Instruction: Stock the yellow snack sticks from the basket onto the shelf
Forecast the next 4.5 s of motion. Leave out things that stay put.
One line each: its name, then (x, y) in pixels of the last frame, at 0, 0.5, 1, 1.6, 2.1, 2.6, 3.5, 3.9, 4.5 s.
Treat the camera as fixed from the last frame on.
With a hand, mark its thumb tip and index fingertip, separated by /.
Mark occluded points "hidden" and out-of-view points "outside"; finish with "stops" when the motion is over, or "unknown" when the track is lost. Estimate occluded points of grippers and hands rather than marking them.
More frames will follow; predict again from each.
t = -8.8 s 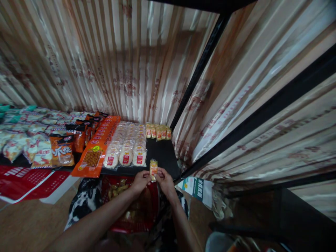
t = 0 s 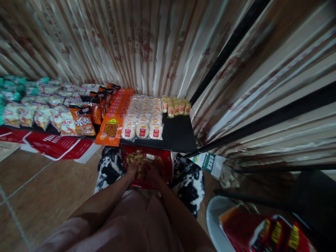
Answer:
yellow snack stick packet: hidden (143, 167) (146, 166) (152, 166) (156, 165) (161, 163) (169, 155) (170, 156) (170, 158)
left hand: (137, 168)/(139, 166) (138, 167)/(140, 163) (140, 168)/(143, 162) (145, 166)/(147, 160) (150, 157)/(151, 156) unknown
right hand: (146, 170)/(142, 167) (151, 166)/(147, 163) (155, 168)/(151, 162) (160, 165)/(160, 163) (160, 169)/(162, 165) (161, 169)/(161, 163) (168, 160)/(169, 155) (172, 161)/(172, 156) (174, 163)/(171, 157)

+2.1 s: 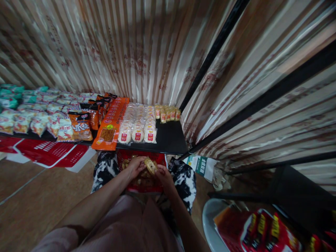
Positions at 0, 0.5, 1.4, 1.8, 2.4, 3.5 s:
yellow snack stick packet: (151, 166) (155, 163) (162, 156) (163, 156) (163, 158) (164, 153)
right hand: (155, 170)/(156, 167) (156, 168)/(156, 164) (162, 160)/(163, 157) (165, 161)/(165, 156) (167, 162)/(164, 158) (169, 152)/(169, 149)

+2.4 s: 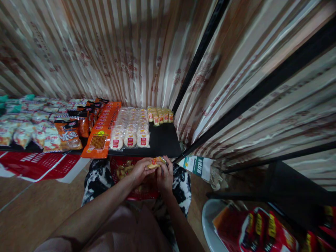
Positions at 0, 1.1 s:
right hand: (160, 167)/(157, 163) (162, 156)/(162, 153)

